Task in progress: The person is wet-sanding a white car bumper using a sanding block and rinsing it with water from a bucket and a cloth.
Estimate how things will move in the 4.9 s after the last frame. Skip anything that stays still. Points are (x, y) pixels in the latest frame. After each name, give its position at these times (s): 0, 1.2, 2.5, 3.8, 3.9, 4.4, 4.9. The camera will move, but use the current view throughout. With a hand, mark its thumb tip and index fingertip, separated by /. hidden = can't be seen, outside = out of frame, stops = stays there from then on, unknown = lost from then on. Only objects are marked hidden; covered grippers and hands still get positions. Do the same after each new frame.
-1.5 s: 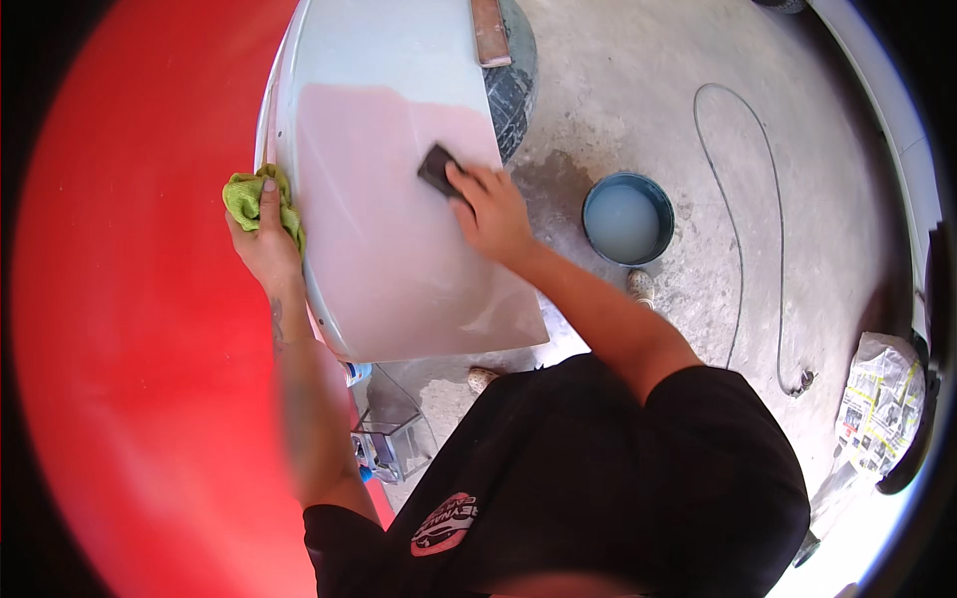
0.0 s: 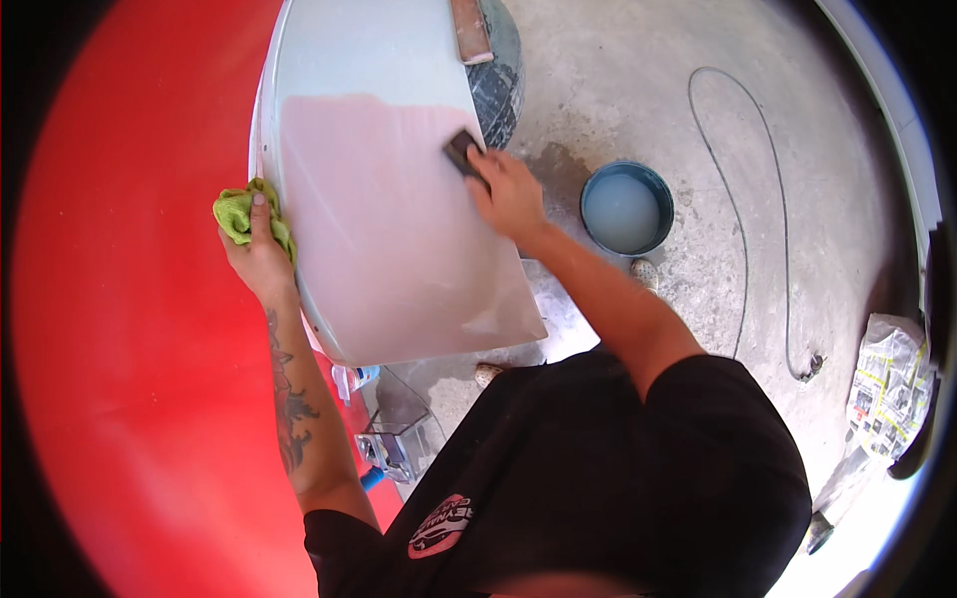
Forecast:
black sanding block: (467, 155) (354, 146) (311, 127) (389, 193) (423, 256) stops
green cloth: (248, 215) (286, 138) (274, 268) (261, 231) (259, 232) (255, 233) (252, 237)
left hand: (258, 190)/(249, 194) (302, 156)/(278, 142) (305, 253)/(273, 245) (281, 216)/(252, 223) stops
right hand: (474, 184)/(474, 153) (389, 180)/(365, 149) (332, 162)/(314, 126) (417, 214)/(392, 186) (445, 266)/(419, 240) (447, 266)/(425, 234) (448, 263)/(426, 232)

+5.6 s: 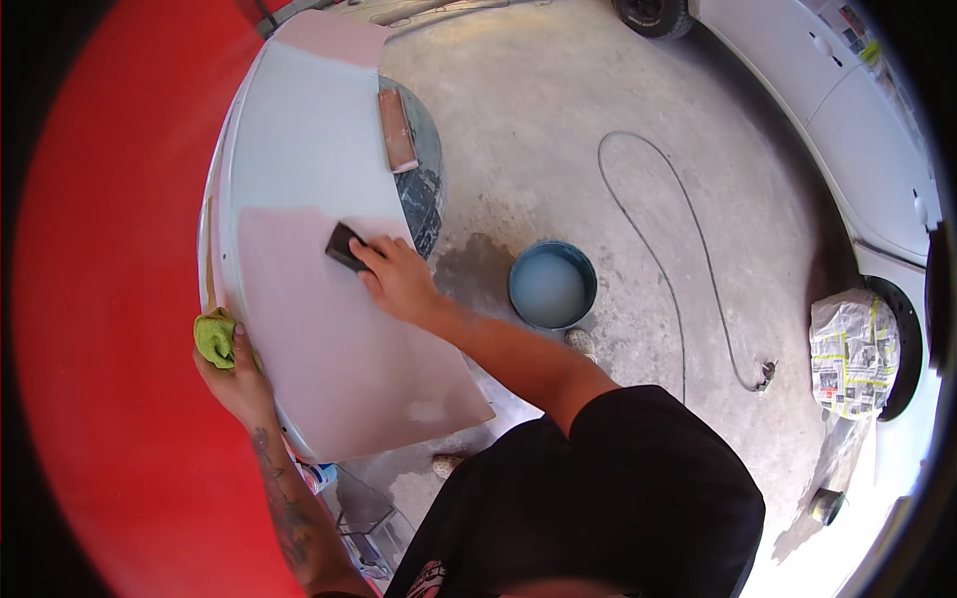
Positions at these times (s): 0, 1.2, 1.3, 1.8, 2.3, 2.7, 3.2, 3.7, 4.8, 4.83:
black sanding block: (351, 250) (369, 265) (397, 331) (404, 321) (422, 314) (407, 245) (397, 260) (350, 262) (300, 371) (311, 386)
green cloth: (215, 338) (213, 344) (212, 348) (210, 350) (210, 348) (211, 344) (209, 345) (237, 313) (245, 425) (246, 424)
left hand: (232, 327)/(211, 325) (233, 326)/(210, 331) (230, 331)/(208, 335) (230, 331)/(208, 335) (230, 331)/(209, 335) (230, 326)/(208, 330) (228, 324)/(207, 329) (250, 321)/(226, 318) (264, 408)/(233, 413) (264, 408)/(233, 414)
right hand: (365, 285)/(354, 252) (390, 289)/(376, 261) (415, 341)/(397, 315) (413, 334)/(404, 304) (427, 328)/(422, 298) (413, 273)/(413, 244) (416, 286)/(407, 259) (375, 306)/(356, 278) (321, 347)/(288, 325) (334, 370)/(299, 352)

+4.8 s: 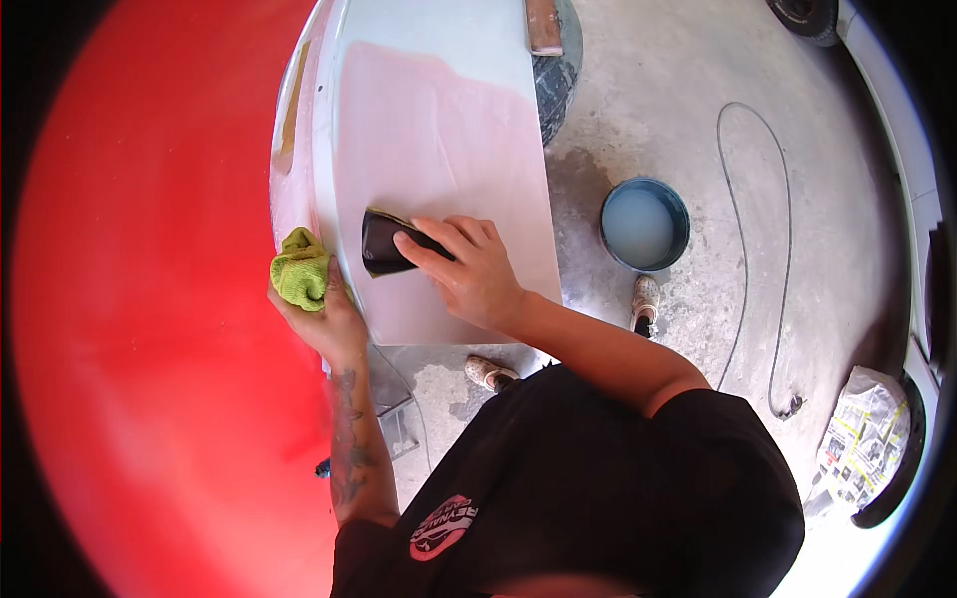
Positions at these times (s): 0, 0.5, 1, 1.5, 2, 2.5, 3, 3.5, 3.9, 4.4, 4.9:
black sanding block: (395, 244) (426, 245) (432, 202) (447, 176) (452, 161) (441, 154) (422, 158) (422, 135) (437, 53) (473, 68) (500, 72)
green cloth: (301, 271) (297, 191) (292, 193) (289, 196) (288, 197) (286, 195) (289, 193) (295, 191) (298, 183) stops
left hand: (329, 257)/(288, 257) (330, 190)/(286, 182) (323, 184)/(280, 181) (324, 181)/(284, 179) (323, 182)/(284, 180) (322, 181)/(283, 180) (324, 177)/(287, 176) (325, 178)/(288, 176) (331, 169)/(292, 169) stops
right hand: (427, 232)/(394, 202) (458, 242)/(429, 213) (468, 208)/(444, 180) (477, 201)/(459, 170) (473, 188)/(465, 150) (466, 193)/(454, 153) (457, 194)/(439, 162) (451, 170)/(438, 137) (460, 91)/(446, 60) (488, 111)/(481, 80) (506, 110)/(503, 80)

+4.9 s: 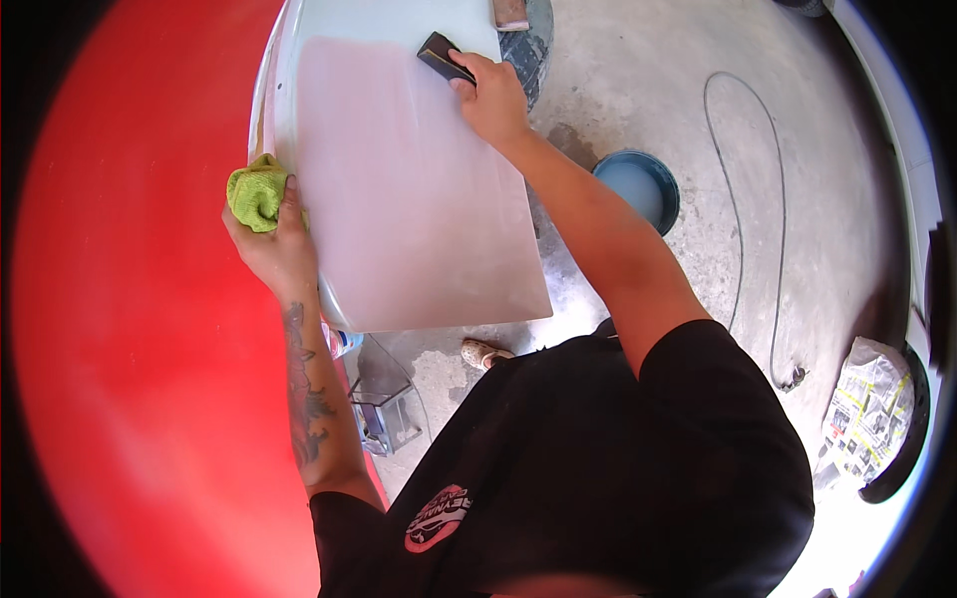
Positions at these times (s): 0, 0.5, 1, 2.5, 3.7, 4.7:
black sanding block: (446, 60) (474, 77) (487, 94) (386, 224) (325, 57) (377, 53)
right hand: (456, 96)/(449, 67) (483, 113)/(477, 86) (498, 129)/(492, 99) (424, 227)/(393, 208) (360, 94)/(340, 67) (403, 100)/(384, 72)

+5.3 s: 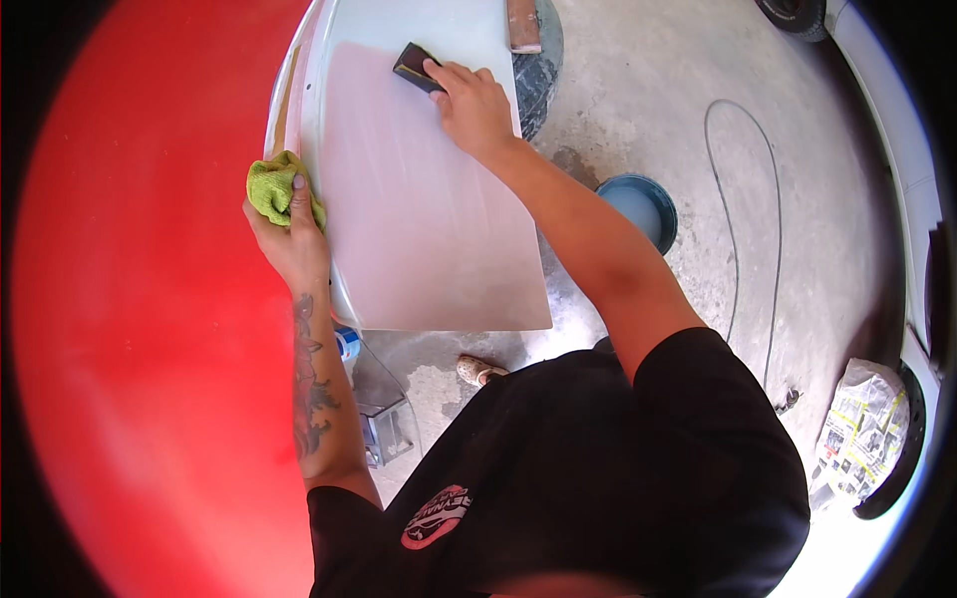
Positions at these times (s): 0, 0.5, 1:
black sanding block: (420, 69) (450, 81) (467, 83)
right hand: (440, 110)/(429, 78) (463, 117)/(455, 90) (481, 124)/(473, 94)

